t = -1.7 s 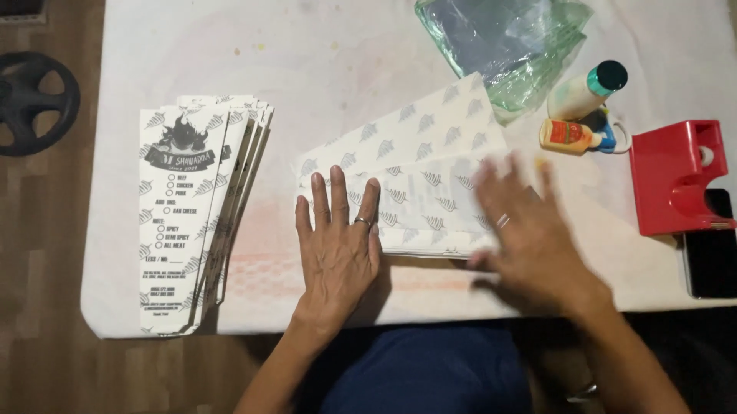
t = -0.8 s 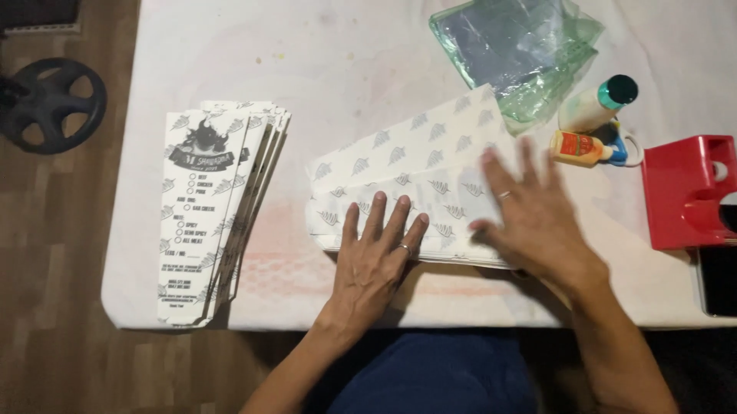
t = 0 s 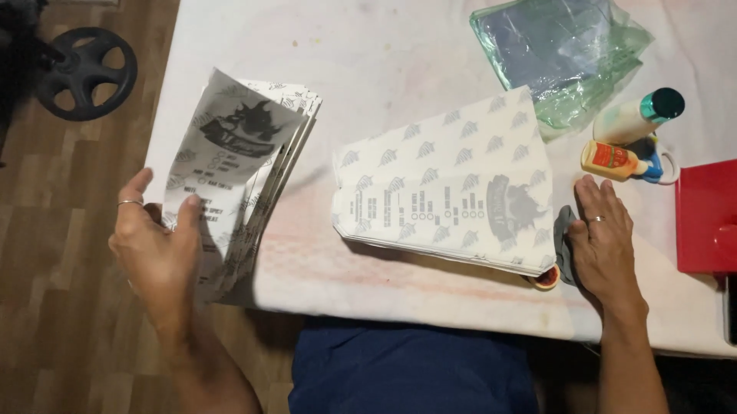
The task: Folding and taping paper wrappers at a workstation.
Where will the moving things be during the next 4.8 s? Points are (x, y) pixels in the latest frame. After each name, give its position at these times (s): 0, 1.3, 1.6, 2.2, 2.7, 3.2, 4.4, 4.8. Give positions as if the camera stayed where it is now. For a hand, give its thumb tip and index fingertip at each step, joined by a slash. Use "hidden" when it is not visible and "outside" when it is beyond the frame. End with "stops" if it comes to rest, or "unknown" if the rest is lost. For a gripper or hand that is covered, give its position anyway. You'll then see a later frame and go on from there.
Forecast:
folded printed shawarma wrapper: (219, 178) (212, 196) stops
left hand: (190, 200)/(145, 176) (370, 237)/(348, 183) (370, 237)/(347, 184) (399, 248)/(364, 180) (438, 241)/(431, 208) (437, 243)/(428, 231) (431, 144)/(422, 129) (438, 144)/(424, 125)
right hand: (575, 220)/(580, 183) (505, 271)/(528, 211) (508, 271)/(540, 203) (505, 263)/(542, 174) (418, 153)/(440, 131) (451, 183)/(451, 153) (453, 260)/(458, 247) (449, 250)/(458, 247)

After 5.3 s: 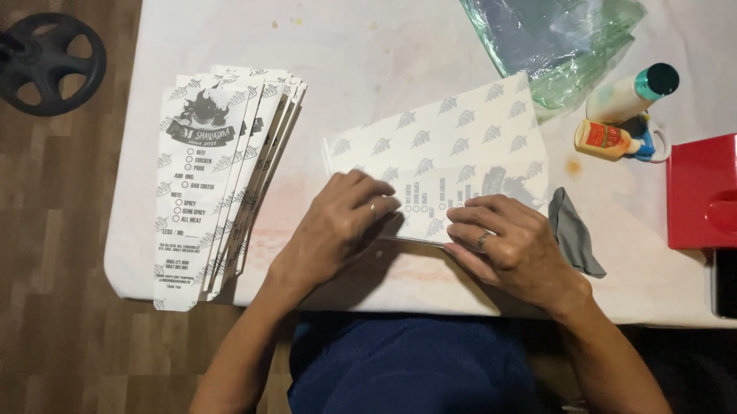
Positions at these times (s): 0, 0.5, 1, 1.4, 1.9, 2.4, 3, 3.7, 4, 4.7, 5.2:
left hand: (391, 218)/(398, 208) (331, 232)/(322, 188) (340, 227)/(321, 178) (340, 226)/(323, 185) (345, 230)/(334, 203) (344, 227)/(335, 206) (347, 225)/(334, 206) (384, 230)/(381, 224) (384, 227)/(378, 223) stops
right hand: (446, 239)/(448, 233) (496, 257)/(504, 213) (517, 259)/(539, 196) (517, 257)/(538, 198) (444, 246)/(446, 228) (429, 235)/(430, 236) (427, 232)/(430, 232) (423, 229)/(432, 233) (424, 228)/(431, 231) (427, 221)/(433, 224) (422, 230)/(432, 225)

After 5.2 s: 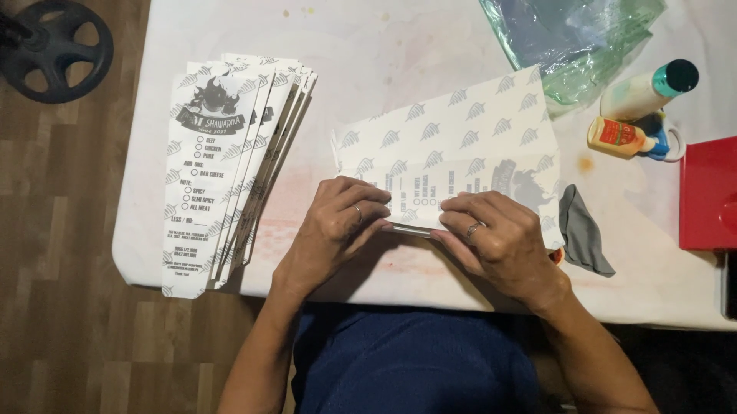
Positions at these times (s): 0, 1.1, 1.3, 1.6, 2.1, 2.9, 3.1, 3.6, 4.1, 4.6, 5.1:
left hand: (393, 219)/(387, 215) (393, 219)/(385, 215) (392, 217)/(385, 215) (390, 215)/(386, 215) (393, 210)/(386, 213) (357, 212)/(354, 211) (360, 205)/(352, 210) (360, 200)/(346, 209) (361, 200)/(344, 207) (384, 220)/(388, 209) (402, 245)/(418, 215)
right hand: (434, 226)/(444, 221) (434, 227)/(441, 221) (434, 225)/(442, 221) (435, 221)/(441, 219) (426, 224)/(436, 225) (415, 219)/(423, 223) (425, 219)/(428, 220) (426, 214)/(428, 208) (426, 217)/(425, 210) (428, 216)/(431, 210) (459, 218)/(461, 214)

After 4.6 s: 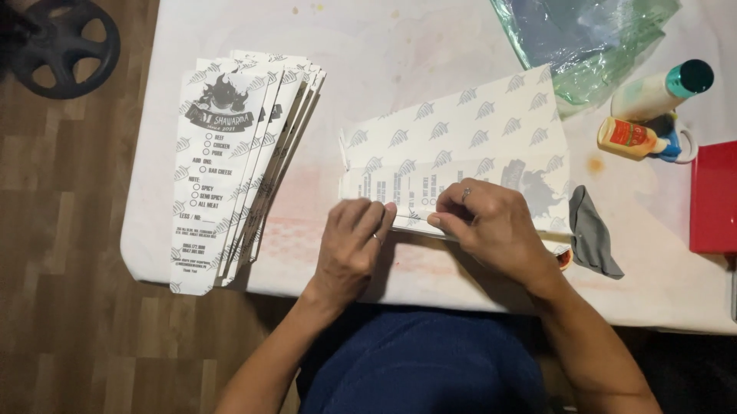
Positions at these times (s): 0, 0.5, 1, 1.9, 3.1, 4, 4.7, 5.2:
small round orange-rimmed cap: (561, 258) hidden hidden hidden hidden hidden (456, 223) (407, 209)
left hand: (392, 220)/(397, 208) (410, 244)/(427, 215) (419, 270)/(443, 220) (422, 271)/(449, 221) (387, 240)/(452, 221) (382, 242)/(451, 220) (432, 265)/(414, 199) (429, 246)/(422, 207)
right hand: (437, 216)/(440, 210) (468, 218)/(470, 214) (479, 222)/(491, 219) (508, 225)/(529, 229) (555, 254)/(564, 232) (552, 248)/(556, 232) (447, 239)/(454, 191) (429, 236)/(441, 205)

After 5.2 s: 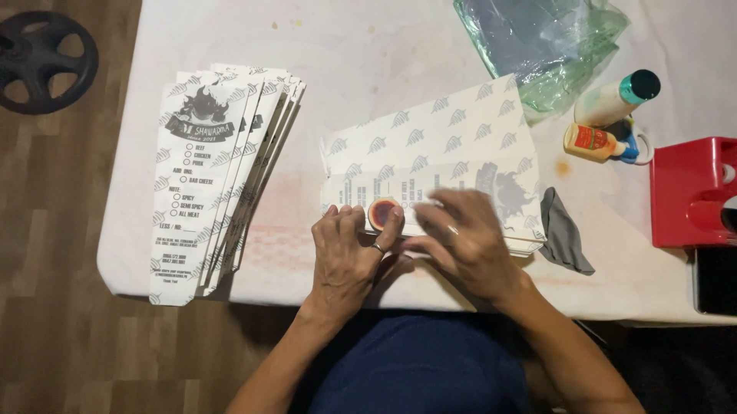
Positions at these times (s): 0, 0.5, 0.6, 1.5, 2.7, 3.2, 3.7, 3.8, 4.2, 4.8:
tapered printed paper wrapper sheet: (434, 168) (428, 173) (429, 172) (433, 172) (429, 170) (432, 172) (428, 191) (429, 191) (428, 194) (434, 195)
small round orange-rimmed cap: (383, 214) (354, 209) (351, 208) (300, 200) (294, 199) stops
left hand: (407, 249)/(399, 211) (409, 226)/(398, 214) (381, 220)/(370, 208) (304, 205)/(293, 181) (435, 248)/(415, 207) (434, 245)/(414, 209) (433, 240)/(414, 207) (433, 239)/(414, 207) (376, 195)/(380, 189) (379, 198)/(382, 198)
right hand: (406, 239)/(416, 208) (430, 239)/(429, 226) (430, 239)/(430, 225) (432, 232)/(431, 225) (450, 133)/(455, 130) (428, 97)/(431, 97) (420, 206)/(425, 208) (423, 206)/(425, 208) (426, 204)/(429, 207) (480, 218)/(479, 221)

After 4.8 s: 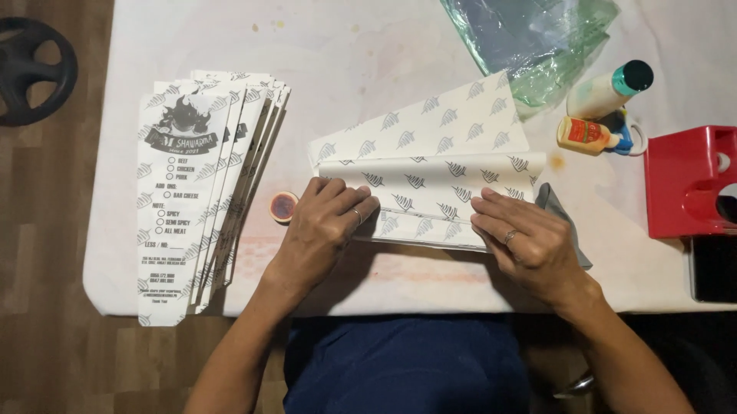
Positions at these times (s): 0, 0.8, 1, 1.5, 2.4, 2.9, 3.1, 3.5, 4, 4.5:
left hand: (370, 206)/(374, 206) (384, 207)/(387, 206) (396, 213)/(396, 212) (393, 214)/(394, 210) (432, 245)/(420, 202) (429, 258)/(416, 242) (419, 239)/(416, 236) (423, 247)/(434, 231) (422, 246)/(437, 227) (420, 239)/(437, 221)
right hand: (474, 222)/(473, 225) (472, 214)/(479, 209) (471, 220)/(478, 217) (490, 231)/(488, 230) (484, 245)/(473, 226) (275, 220)/(266, 214) (286, 221)/(270, 209) (404, 192)/(377, 182) (371, 178)/(354, 170) (392, 173)/(376, 167)

